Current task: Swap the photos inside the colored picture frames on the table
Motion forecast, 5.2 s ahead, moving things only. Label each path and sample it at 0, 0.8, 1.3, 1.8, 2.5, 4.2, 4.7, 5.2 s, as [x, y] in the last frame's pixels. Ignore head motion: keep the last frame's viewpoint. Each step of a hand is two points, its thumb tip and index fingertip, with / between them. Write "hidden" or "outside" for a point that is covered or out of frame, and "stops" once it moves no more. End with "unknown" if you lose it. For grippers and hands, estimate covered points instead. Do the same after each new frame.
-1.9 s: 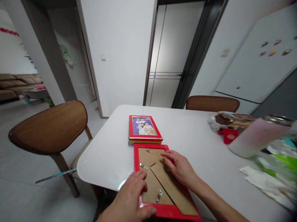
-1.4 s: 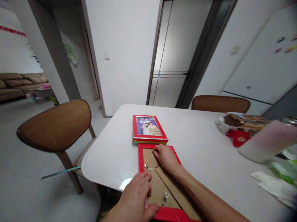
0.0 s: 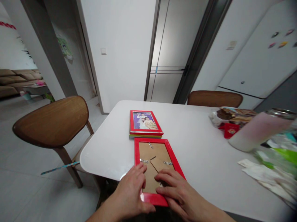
red picture frame with couple photo: [155, 168] [157, 169] [164, 171] [203, 159] [202, 148] [198, 150] stops
red picture frame for purple wedding photo: [145, 121] [145, 121] [145, 121] [145, 121] [145, 121] [149, 173] [150, 171] [149, 170]
brown backing board of red frame: hidden hidden hidden [187, 166] [184, 160] [149, 174] [149, 170] [147, 168]
left hand: [153, 219]/[148, 190] [149, 214]/[145, 192] [164, 215]/[158, 195] unknown
right hand: [168, 199]/[156, 198] [162, 191]/[158, 200] [192, 169]/[185, 161] [189, 166]/[179, 161] [214, 147]/[212, 143] [165, 164]/[160, 156] [162, 161]/[157, 157] [148, 149]/[145, 147]

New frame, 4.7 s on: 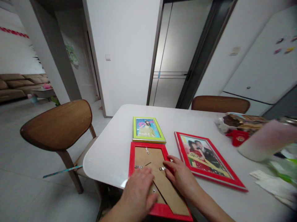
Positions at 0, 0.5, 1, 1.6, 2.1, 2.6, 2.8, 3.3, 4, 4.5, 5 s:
red picture frame for purple wedding photo: [155, 179] [153, 177] [152, 177] [151, 177] [153, 178] [154, 180] [155, 178] [161, 176] [158, 178] stops
brown backing board of red frame: [155, 178] [152, 176] [150, 176] [149, 174] [151, 177] [120, 167] [109, 168] [101, 168] stops
purple wedding photo with cream back: [149, 125] [149, 125] [149, 125] [149, 125] [149, 125] [149, 125] [149, 125] [161, 171] [127, 172] [129, 172] [132, 154]
left hand: [154, 195]/[156, 178] [134, 172]/[135, 156] [134, 171]/[135, 155] [134, 172]/[134, 156] [137, 172]/[134, 156] [111, 155]/[111, 161] [101, 157]/[100, 162] [166, 195]/[156, 162] [108, 184]/[109, 169] [119, 192]/[122, 173] [126, 178]/[129, 159]
right hand: [167, 168]/[161, 163] [152, 155]/[148, 153] [138, 165]/[137, 164] [154, 196]/[149, 195] [157, 179]/[152, 166] [164, 165]/[162, 156] [171, 170]/[171, 158] [177, 163]/[176, 150] [174, 167]/[174, 156] [162, 167]/[160, 156] [142, 156]/[137, 151]

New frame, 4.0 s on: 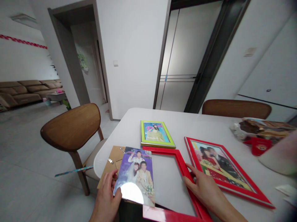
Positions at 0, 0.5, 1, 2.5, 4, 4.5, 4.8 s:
brown backing board of red frame: [115, 166] [115, 166] [115, 166] [121, 171] [171, 180] [168, 178] [168, 178]
purple wedding photo with cream back: [136, 175] [139, 175] [142, 158] [167, 180] hidden hidden hidden
left hand: [119, 186]/[119, 171] [129, 195]/[132, 176] [138, 181]/[140, 162] [104, 189]/[111, 169] outside/[163, 193] stops
right hand: [185, 174]/[185, 163] [173, 173]/[170, 161] [153, 160]/[148, 154] [135, 184]/[133, 170] [181, 173]/[178, 175] [177, 201]/[167, 196] [179, 217]/[168, 207]

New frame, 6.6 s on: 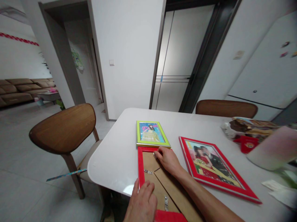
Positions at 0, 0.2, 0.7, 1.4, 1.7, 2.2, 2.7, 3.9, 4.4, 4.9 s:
red picture frame for purple wedding photo: [162, 183] [165, 181] [206, 170] [217, 159] [212, 159] [214, 161] stops
lime green picture frame: [151, 134] [151, 134] [151, 134] [151, 134] [151, 134] [151, 135] [163, 159] [158, 186] stops
brown backing board of red frame: [161, 182] [165, 180] [203, 167] hidden hidden hidden hidden hidden hidden hidden
left hand: outside/[159, 202] [156, 204]/[159, 207] [213, 220]/[194, 197] [202, 175]/[201, 160] [183, 166]/[177, 152] [149, 150]/[147, 148] [159, 184]/[156, 165] [140, 182]/[139, 164] [137, 181]/[139, 164] [136, 183]/[139, 163]
right hand: [156, 151]/[157, 155] [180, 155]/[175, 153] [195, 172]/[181, 171] [230, 157]/[229, 152] [219, 152]/[215, 145] [155, 150]/[151, 146] [182, 159]/[177, 143] [172, 175]/[167, 172] [155, 160]/[151, 159] [150, 157]/[146, 155]

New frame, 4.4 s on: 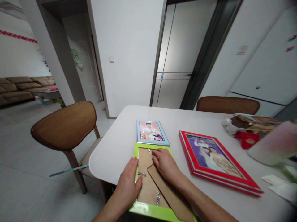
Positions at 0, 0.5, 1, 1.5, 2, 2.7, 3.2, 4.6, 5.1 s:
lime green picture frame: [158, 181] [158, 180] [158, 180] [158, 180] [157, 180] [159, 181] [159, 178] [163, 178] [163, 178]
brown backing board of green frame: [157, 178] [157, 178] [157, 177] [156, 177] [156, 176] [156, 171] [119, 165] [111, 166] [111, 166]
blue photo of woman in yellow gown: hidden hidden hidden hidden hidden hidden [158, 176] [128, 162] [128, 167]
left hand: [138, 176]/[139, 160] [137, 178]/[139, 159] [137, 176]/[139, 160] [136, 177]/[138, 159] [136, 177]/[138, 159] [145, 171]/[143, 159] [113, 158]/[114, 158] [109, 174]/[103, 163] [112, 182]/[112, 170]
right hand: [155, 156]/[152, 155] [150, 153]/[146, 151] [141, 170]/[141, 173] [163, 197]/[152, 197] [157, 197]/[155, 200] [163, 180]/[160, 168] [175, 172]/[174, 160] [181, 169]/[179, 157] [177, 171]/[176, 163]

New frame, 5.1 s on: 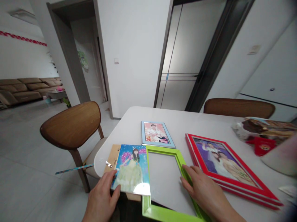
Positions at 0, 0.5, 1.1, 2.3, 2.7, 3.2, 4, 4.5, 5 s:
brown backing board of green frame: [116, 166] [116, 166] [116, 166] [116, 166] [122, 168] [165, 177] [171, 180] stops
blue photo of woman in yellow gown: [133, 169] [133, 167] [147, 152] [168, 181] [168, 181] [168, 181] hidden hidden hidden
left hand: [116, 184]/[117, 171] [137, 195]/[145, 176] [128, 154]/[133, 152] [149, 209]/[151, 182] [107, 184]/[114, 168] [153, 203]/[154, 181] outside/[166, 195] unknown
right hand: [184, 175]/[182, 167] [158, 186]/[153, 173] [164, 165]/[155, 160] [177, 165]/[176, 159] [123, 196]/[125, 173] [181, 205]/[172, 186] [178, 170]/[171, 169] [188, 177]/[184, 180] [166, 158]/[163, 158]

